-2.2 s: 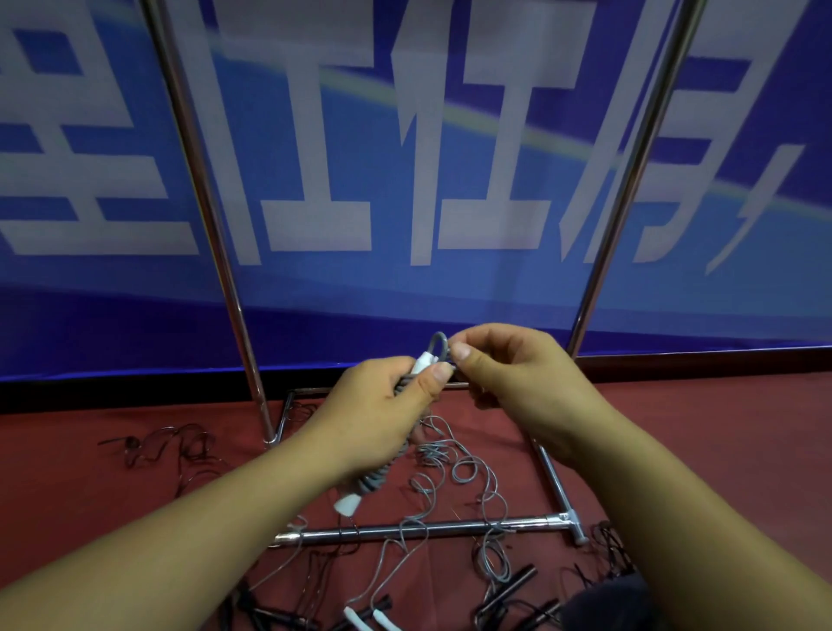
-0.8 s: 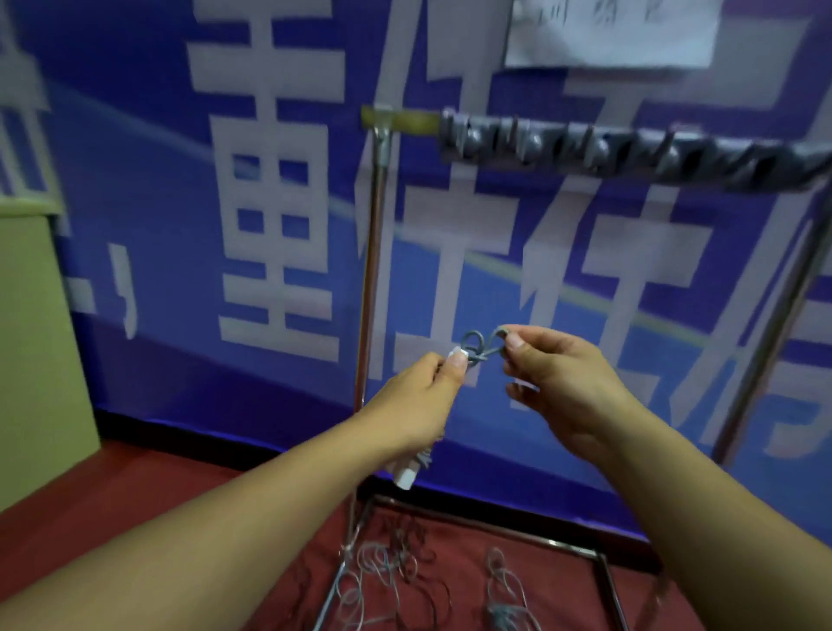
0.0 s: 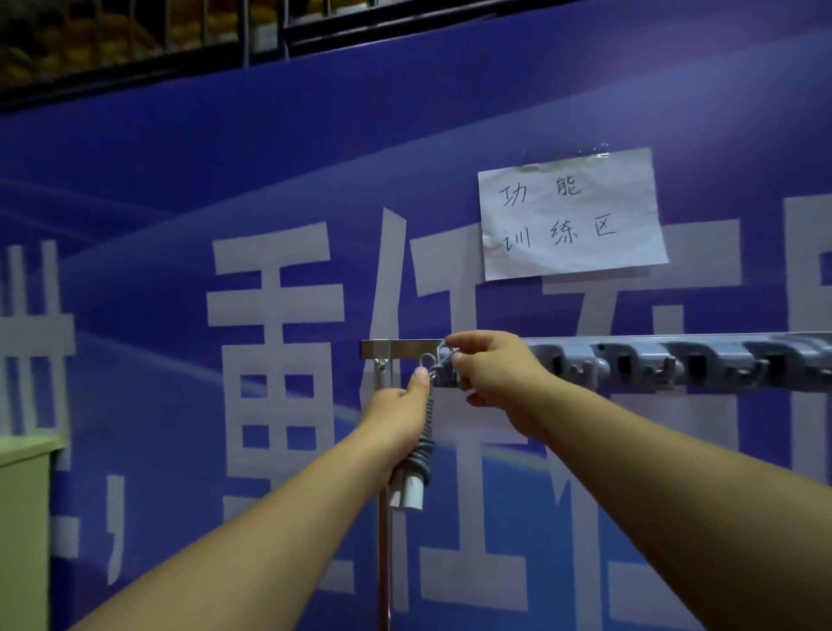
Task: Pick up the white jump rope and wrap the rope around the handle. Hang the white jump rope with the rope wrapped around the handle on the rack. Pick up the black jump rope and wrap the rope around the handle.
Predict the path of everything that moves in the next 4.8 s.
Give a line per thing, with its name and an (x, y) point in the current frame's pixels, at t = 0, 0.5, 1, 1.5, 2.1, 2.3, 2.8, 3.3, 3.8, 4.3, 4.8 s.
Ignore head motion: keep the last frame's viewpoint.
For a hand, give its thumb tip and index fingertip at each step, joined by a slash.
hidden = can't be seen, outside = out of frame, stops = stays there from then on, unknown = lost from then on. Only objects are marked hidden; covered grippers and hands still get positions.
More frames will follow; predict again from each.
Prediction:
white-handled jump rope with grey cord: (417, 445) (413, 469) (429, 469) (453, 462) stops
left hand: (420, 365)/(426, 405) (401, 395)/(419, 430) (434, 390)/(437, 431) outside outside outside outside unknown
right hand: (456, 353)/(443, 338) (461, 379)/(457, 351) (467, 395)/(454, 370) outside unknown

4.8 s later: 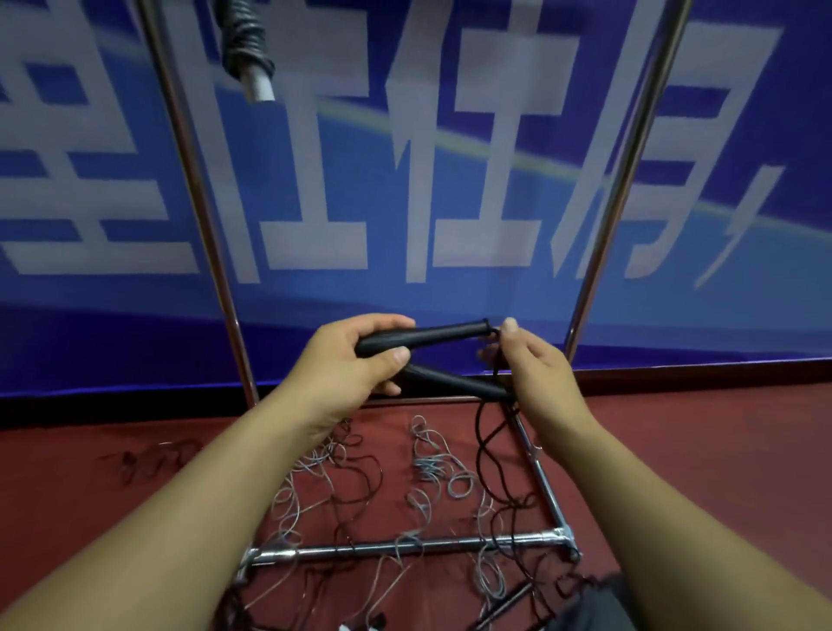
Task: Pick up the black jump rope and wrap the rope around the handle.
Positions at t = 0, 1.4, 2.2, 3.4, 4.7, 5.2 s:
black jump rope with black cord: (435, 358) (359, 369) (358, 361) (378, 440) (406, 438) (404, 440)
left hand: (404, 356)/(415, 328) (343, 302)/(362, 303) (344, 295)/(373, 309) (427, 466)/(393, 461) (437, 462)/(426, 439) (444, 450)/(423, 451)
right hand: (509, 317)/(482, 343) (392, 381)/(379, 409) (390, 382)/(381, 413) (405, 382)/(423, 417) (439, 370)/(428, 407) (437, 370)/(435, 418)

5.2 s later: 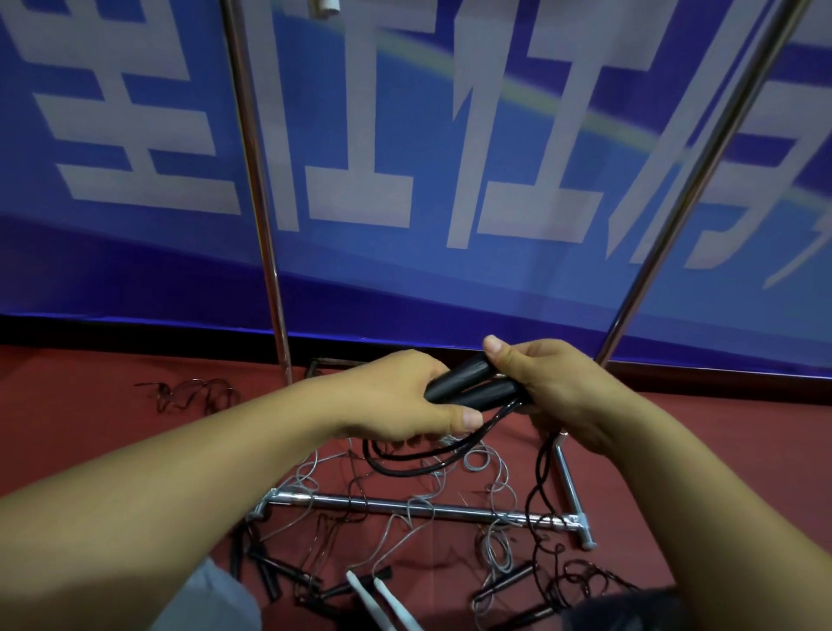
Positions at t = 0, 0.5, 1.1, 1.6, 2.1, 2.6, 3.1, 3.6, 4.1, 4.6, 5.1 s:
black jump rope with black cord: (442, 399) (422, 368) (375, 386) (391, 394) (399, 412) (418, 433) (449, 432) (466, 429) (422, 358) (407, 348) (395, 364)
left hand: (481, 417)/(457, 415) (438, 377)/(434, 375) (377, 408)/(382, 412) (422, 390)/(422, 414) (434, 415)/(423, 436) (446, 459)/(447, 472) (477, 446)/(480, 465) (485, 452)/(493, 465) (448, 357)/(456, 377) (429, 348)/(432, 368) (411, 370)/(398, 384)
right hand: (484, 332)/(474, 383) (489, 378)/(483, 357) (487, 358)/(530, 386) (485, 337)/(498, 366) (469, 334)/(480, 363) (454, 354)/(482, 381) (461, 341)/(488, 363) (449, 350)/(474, 376) (455, 359)/(466, 396) (450, 358)/(461, 376) (451, 377)/(467, 390)

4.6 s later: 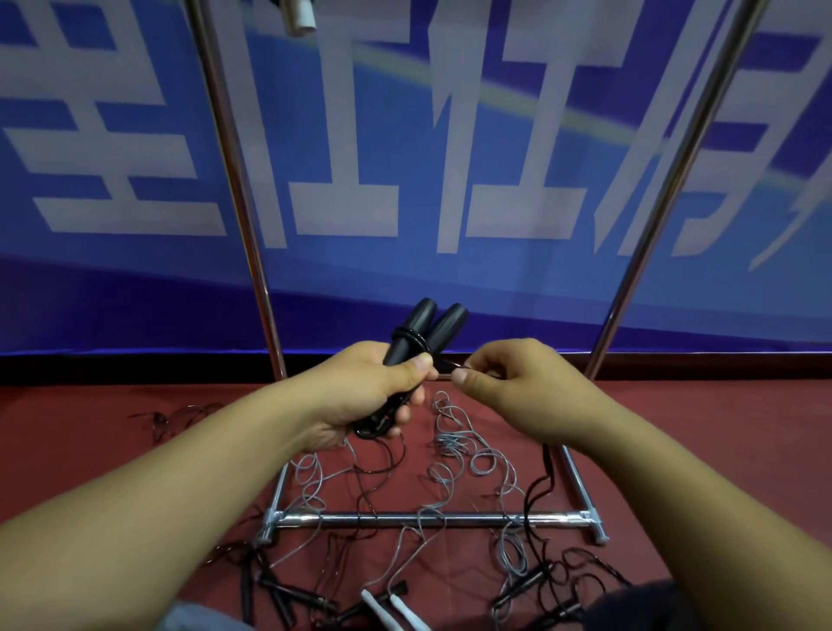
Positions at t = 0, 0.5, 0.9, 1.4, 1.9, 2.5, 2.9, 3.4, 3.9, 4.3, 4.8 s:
black jump rope with black cord: (410, 359) (399, 376) (427, 421) (448, 465) (480, 442) (434, 366) (425, 368) (420, 360) (401, 340) (414, 378) (445, 429)
left hand: (431, 358)/(436, 377) (414, 381)/(402, 396) (443, 433)/(427, 443) (450, 486)/(425, 490) (498, 465)/(492, 483) (460, 363)/(463, 390) (448, 359)/(448, 386) (442, 353)/(437, 379) (415, 344)/(411, 359) (429, 381)/(413, 401) (455, 444)/(434, 455)
right hand: (454, 367)/(466, 384) (457, 387)/(473, 397) (460, 381)/(456, 382) (455, 425)/(449, 421) (478, 390)/(482, 401) (468, 346)/(480, 385) (468, 367)/(473, 384) (468, 362)/(480, 372) (457, 368)/(468, 370) (481, 364)/(480, 364) (473, 373)/(466, 374)

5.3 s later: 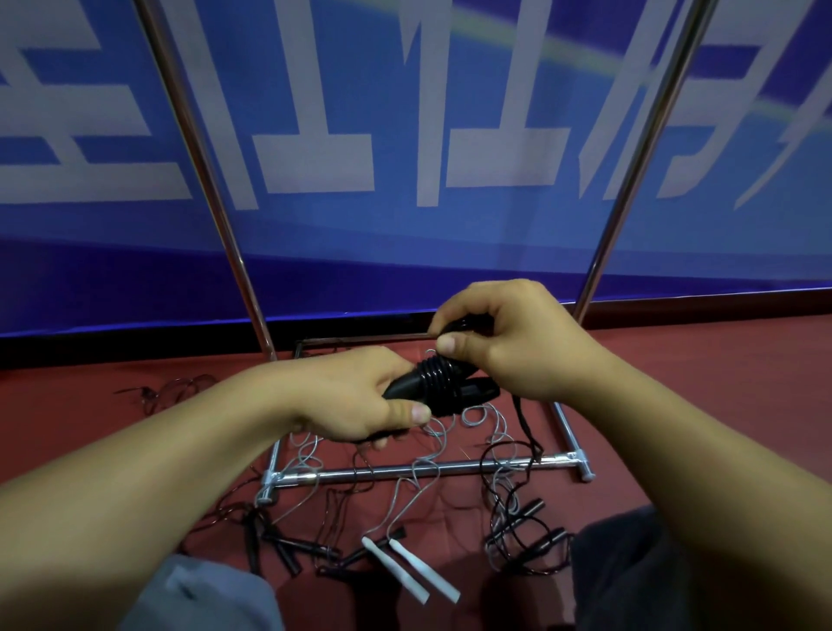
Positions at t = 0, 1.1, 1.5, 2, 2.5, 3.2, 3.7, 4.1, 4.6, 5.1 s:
black jump rope with black cord: (429, 389) (425, 298) (411, 295) (409, 300) (394, 295) (411, 346) (425, 380) (437, 402) (440, 354) (422, 293)
left hand: (428, 413)/(412, 418) (441, 301)/(439, 329) (420, 304)/(413, 327) (415, 305)/(409, 330) (402, 296)/(400, 317) (421, 350)/(410, 372) (435, 386)/(416, 403) (452, 412)/(430, 432) (455, 351)/(464, 392) (431, 279)/(460, 320)
right hand: (438, 340)/(431, 334) (468, 275)/(482, 300) (448, 281)/(462, 313) (444, 298)/(465, 323) (455, 315)/(464, 324) (447, 307)/(459, 314) (448, 339)/(457, 332) (460, 353)/(455, 343) (450, 271)/(480, 309) (451, 269)/(447, 299)

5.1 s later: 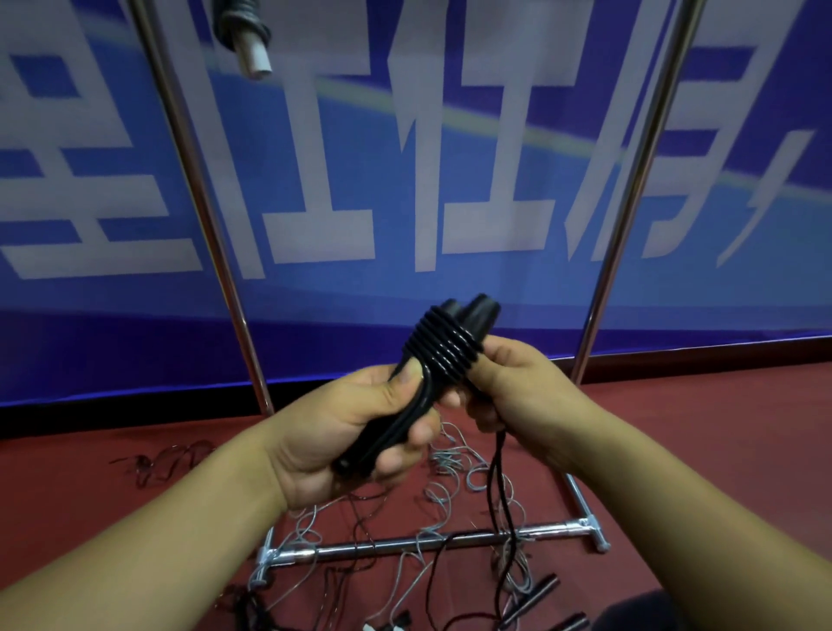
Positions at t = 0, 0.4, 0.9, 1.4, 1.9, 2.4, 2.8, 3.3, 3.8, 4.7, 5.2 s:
black jump rope with black cord: (422, 375) (374, 336) (382, 355) (384, 357) (393, 416) (436, 438) (443, 475) (482, 484) (492, 490) (399, 365) (395, 373)
left hand: (431, 373)/(459, 405) (374, 323)/(412, 352) (391, 346)/(409, 375) (388, 358)/(390, 376) (398, 422)/(388, 441) (441, 450)/(422, 465) (456, 485)/(425, 500) (491, 502)/(464, 522) (510, 509)/(487, 537) (411, 358)/(412, 389) (400, 368)/(398, 388)
right hand: (450, 346)/(447, 374) (456, 351)/(448, 368) (475, 343)/(484, 367) (463, 352)/(472, 391) (445, 391)/(457, 386) (466, 376)/(478, 383) (468, 408)/(472, 405) (516, 414)/(493, 413) (463, 415)/(471, 409) (436, 370)/(453, 417) (427, 408)/(451, 433)

